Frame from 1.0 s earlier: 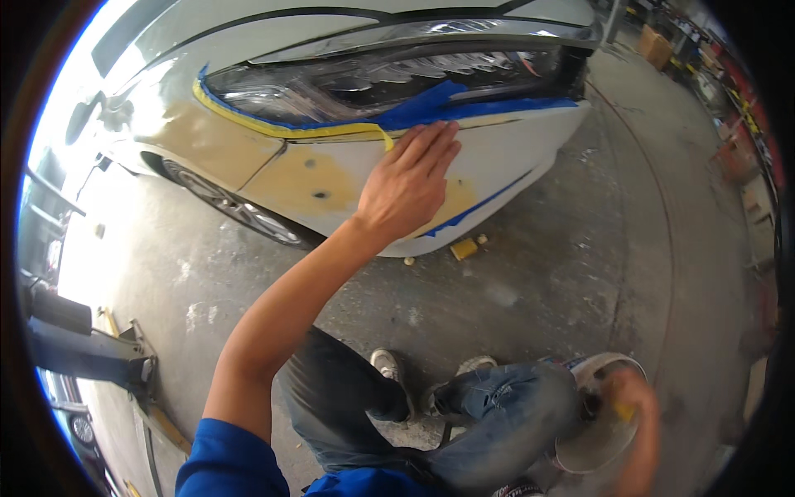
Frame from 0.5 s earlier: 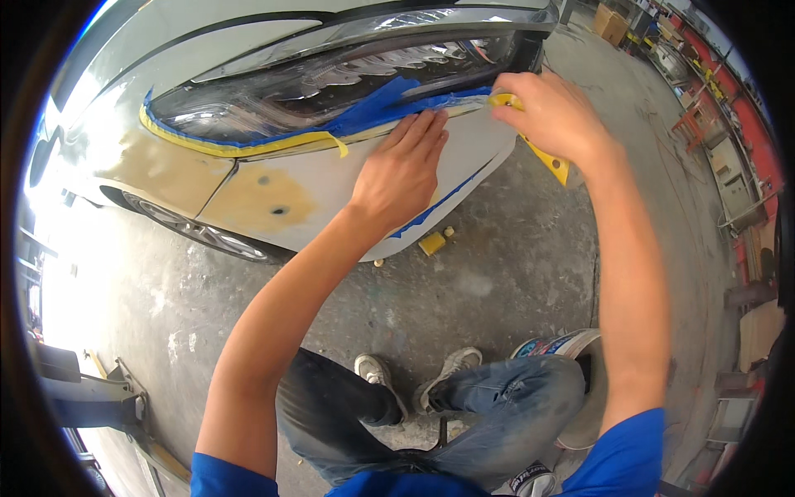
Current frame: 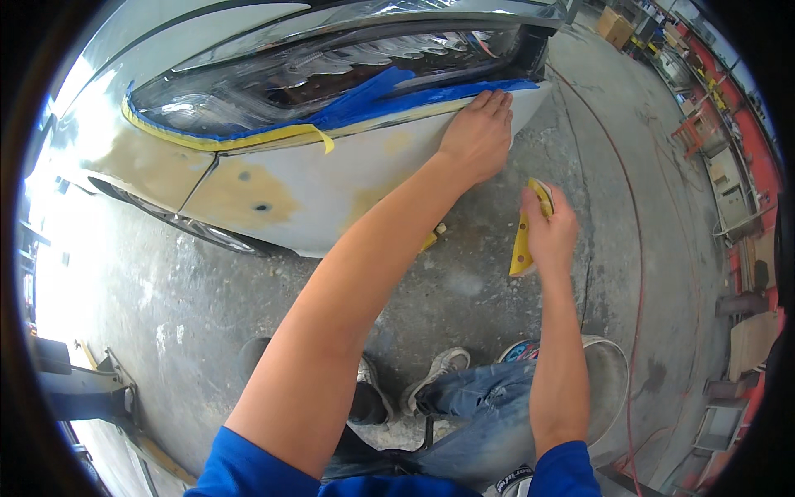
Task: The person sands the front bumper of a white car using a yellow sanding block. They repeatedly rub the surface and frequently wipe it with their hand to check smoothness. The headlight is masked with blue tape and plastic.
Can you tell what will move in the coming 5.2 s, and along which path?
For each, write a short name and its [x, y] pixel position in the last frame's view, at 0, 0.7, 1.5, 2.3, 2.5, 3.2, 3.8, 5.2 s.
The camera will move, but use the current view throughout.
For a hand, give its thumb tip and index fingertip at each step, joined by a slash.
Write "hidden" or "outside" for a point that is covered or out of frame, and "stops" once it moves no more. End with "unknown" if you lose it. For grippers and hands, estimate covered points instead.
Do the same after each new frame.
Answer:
yellow sanding block: [527, 230] [516, 216] [436, 206] [450, 216] [453, 215] [399, 252] [374, 271] [374, 291]
left hand: [496, 136]/[502, 108] [357, 190]/[373, 146] [321, 216]/[325, 166] [330, 150]/[330, 133] [334, 135]/[336, 121] [346, 241]/[351, 231] [334, 237]/[343, 238] [151, 81]/[154, 70]
right hand: [525, 190]/[532, 186] [514, 172]/[517, 171] [423, 152]/[423, 154] [429, 161]/[432, 161] [432, 162]/[436, 161] [366, 221]/[373, 214] [352, 258]/[354, 237] [352, 281]/[358, 267]

